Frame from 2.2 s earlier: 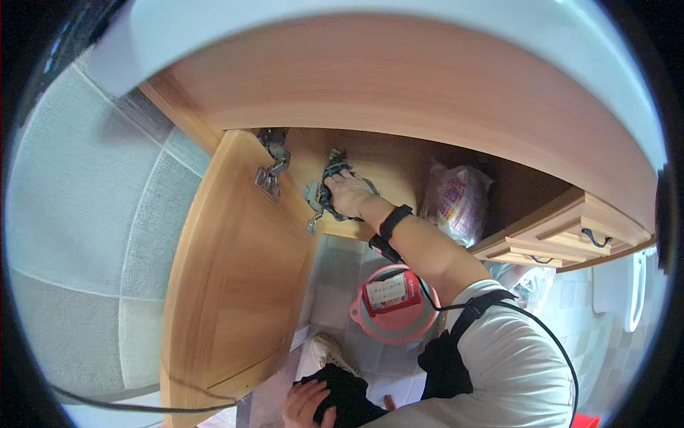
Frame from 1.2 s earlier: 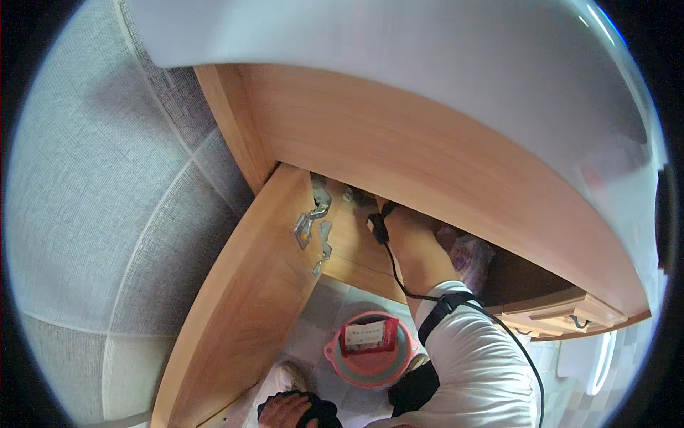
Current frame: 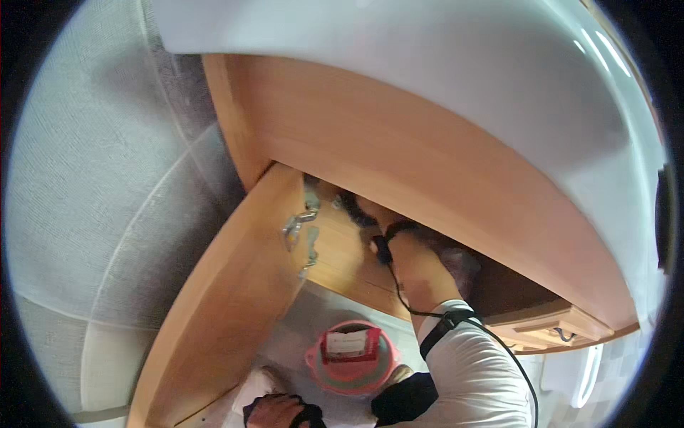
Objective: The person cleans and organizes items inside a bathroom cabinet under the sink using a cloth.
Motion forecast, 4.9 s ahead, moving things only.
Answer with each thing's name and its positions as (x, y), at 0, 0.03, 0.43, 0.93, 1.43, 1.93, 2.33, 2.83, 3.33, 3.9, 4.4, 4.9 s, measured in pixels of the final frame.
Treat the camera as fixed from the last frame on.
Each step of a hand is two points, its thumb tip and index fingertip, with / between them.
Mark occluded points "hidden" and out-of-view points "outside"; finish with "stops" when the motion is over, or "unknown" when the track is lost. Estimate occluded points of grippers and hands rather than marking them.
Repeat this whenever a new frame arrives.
dark gray patterned cloth: (355, 209) (357, 207) (376, 208) (339, 220) (324, 177) (317, 187) (317, 211) (271, 256) (282, 236) (284, 227) (142, 402) (236, 284)
left hand: (302, 419)/(299, 406) (304, 419)/(301, 406) (295, 427)/(289, 411) outside/(291, 425) outside outside/(285, 427) outside outside/(289, 425) outside/(289, 426) outside outside/(282, 426) outside
right hand: (365, 193)/(361, 181) (370, 189)/(365, 178) (384, 196)/(383, 183) (342, 218)/(339, 202) (378, 140)/(365, 132) (351, 150)/(336, 146) (336, 178)/(328, 179) (296, 197)/(305, 185) (280, 236)/(266, 186) (290, 231)/(262, 181) outside/(134, 422) (242, 291)/(218, 235)

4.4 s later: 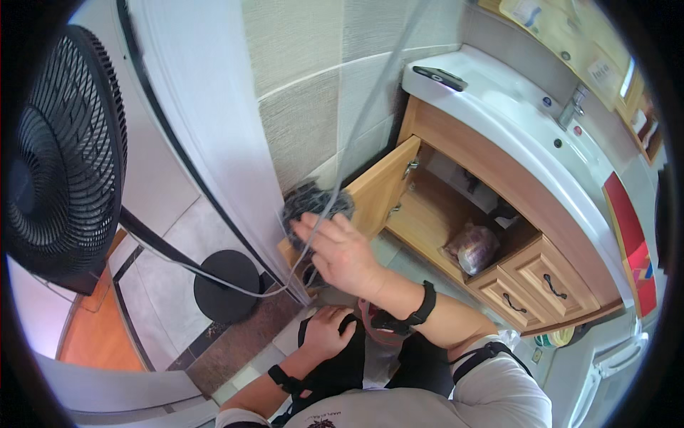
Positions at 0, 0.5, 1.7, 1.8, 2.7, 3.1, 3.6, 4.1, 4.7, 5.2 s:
dark gray patterned cloth: (314, 214) (384, 176) (367, 240) (364, 235) (363, 245) (336, 282) (369, 239) (330, 302) (354, 248) (316, 296)
gray power cord: (335, 193) (335, 193) (335, 193) (335, 193) (335, 193) (335, 193) (335, 193) (335, 193) (287, 280) (262, 272)
left hand: (352, 323)/(349, 312) (340, 325)/(338, 316) (336, 326)/(338, 318) (335, 327)/(336, 318) (327, 329)/(330, 322) (318, 329)/(320, 322) (307, 332)/(311, 324) (306, 331)/(308, 323) (276, 291)/(273, 285) (255, 287)/(251, 284)
right hand: (320, 251)/(297, 227) (382, 183)/(387, 152) (377, 228)/(385, 222) (384, 222)/(387, 216) (374, 230)/(371, 230) (337, 274)/(345, 266) (383, 223)/(382, 225) (336, 272)/(326, 279) (346, 260)/(352, 238) (324, 308)/(327, 307)

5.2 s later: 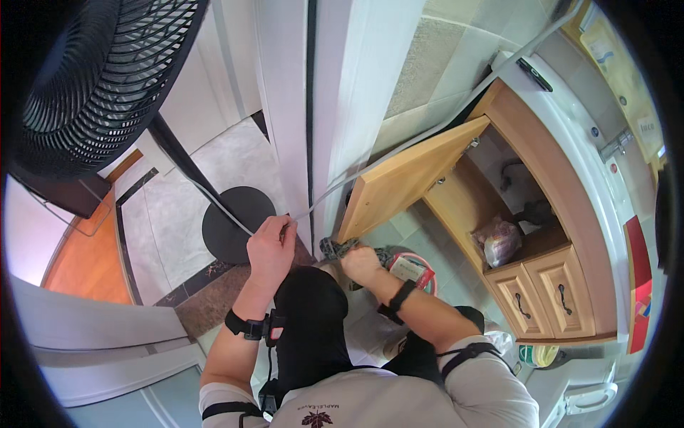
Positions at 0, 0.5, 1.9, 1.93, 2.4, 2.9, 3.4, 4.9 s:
dark gray patterned cloth: (342, 250) (411, 228) (354, 235) (356, 235) (430, 258) (421, 260) (417, 287) (434, 290)
clear plastic bag of colorful items: (499, 241) (499, 241) (499, 241) (499, 241) (499, 241) (499, 241) (501, 236) (495, 195)
gray power cord: (315, 205) (336, 194) (455, 89) stops
left hand: (293, 223)/(289, 220) (305, 233)/(303, 220) (338, 274)/(336, 272) (340, 275)/(338, 272) (430, 262)/(432, 225) (414, 265)/(424, 249) (414, 278)/(425, 266) (427, 293)/(441, 285)
right hand: (348, 264)/(350, 264) (423, 218)/(426, 215) (371, 216)/(367, 224) (371, 217)/(368, 225) (442, 247)/(426, 245) (422, 295)/(429, 289) (478, 242)/(509, 230) (458, 242)/(486, 235)

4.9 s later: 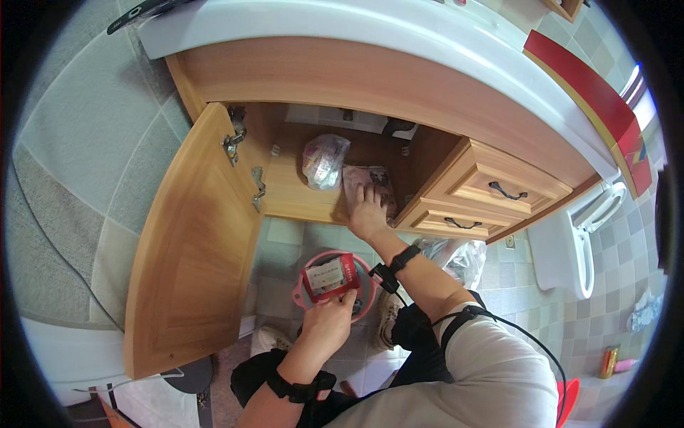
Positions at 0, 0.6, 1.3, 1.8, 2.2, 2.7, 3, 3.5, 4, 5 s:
dark gray patterned cloth: (347, 303) (342, 302) (305, 326) (309, 324) (303, 327) (306, 327) (303, 334) (305, 321) (318, 320) (303, 321)
clear plastic bag of colorful items: (325, 160) (325, 160) (325, 160) (325, 160) (325, 160) (325, 160) (325, 160) (325, 160) (325, 160) (350, 152)
flat pink plastic-wrapped packet: (368, 187) (364, 175) (367, 198) (359, 183) (356, 183) (368, 194) (320, 163) (306, 166) (292, 171) (282, 176)
left hand: (341, 314)/(351, 291) (339, 314)/(350, 292) (347, 314)/(356, 294) (351, 312)/(360, 292) (348, 313)/(355, 294) (349, 312)/(357, 294) (348, 320)/(358, 296) (341, 324)/(350, 299) (353, 328)/(364, 300) (341, 313)/(351, 285)
right hand: (342, 216)/(364, 183) (361, 201)/(371, 180) (371, 203)/(388, 186) (351, 180)/(376, 157) (357, 187)/(375, 161) (370, 195)/(379, 170) (329, 163)/(335, 144) (318, 168)/(323, 150) (298, 168)/(313, 158) (339, 177)/(353, 149)

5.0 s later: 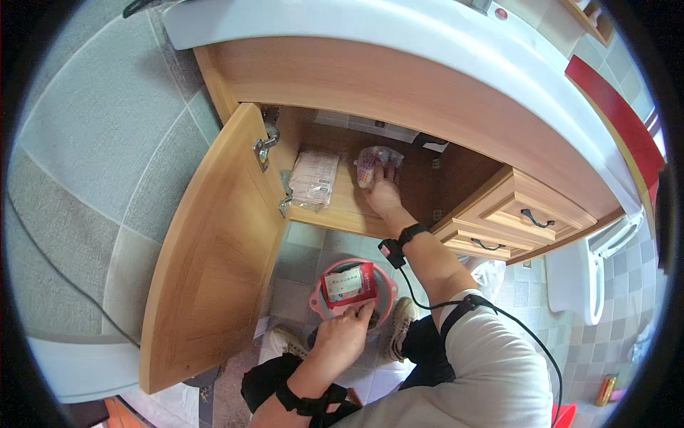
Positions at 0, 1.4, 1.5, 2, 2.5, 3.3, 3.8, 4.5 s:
dark gray patterned cloth: (318, 334) (326, 326) (329, 327) (320, 331) (339, 332) (294, 317) (297, 316) (284, 322)
clear plastic bag of colorful items: (378, 166) (314, 131) (312, 132) (319, 139) stops
left hand: (358, 329)/(369, 301) (361, 341)/(371, 310) (362, 341)/(371, 313) (351, 340)/(363, 315) (330, 331)/(332, 304) (288, 316)/(280, 293) (291, 318)/(284, 294) (273, 315)/(259, 291)
right hand: (362, 187)/(378, 160) (301, 146)/(304, 134) (299, 151)/(300, 143) (332, 220)/(324, 204) (493, 269)/(490, 257) (350, 323)/(352, 324) (356, 318)/(355, 319) (406, 287)/(404, 293)

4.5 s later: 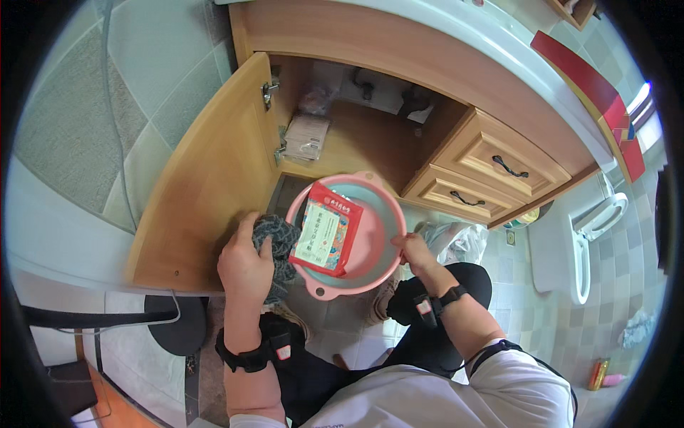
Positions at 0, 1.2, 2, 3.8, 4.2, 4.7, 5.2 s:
dark gray patterned cloth: (276, 248) (286, 256) (291, 255) (313, 247) (306, 250) (346, 235) (368, 237)
pink basin with red packet: (345, 235) (344, 212) (366, 116) (367, 129) stops
left hand: (265, 240)/(255, 215) (279, 242)/(272, 217) (289, 249)/(280, 225) (311, 247)/(304, 224) (306, 247)/(298, 225) (336, 223)/(330, 205) (344, 161)/(344, 168)
right hand: (392, 238)/(390, 245) (380, 244)/(376, 249) (398, 139)/(393, 142) (380, 158)/(374, 161) (345, 185)/(334, 197) (357, 211)/(342, 214) (373, 213)/(361, 217)

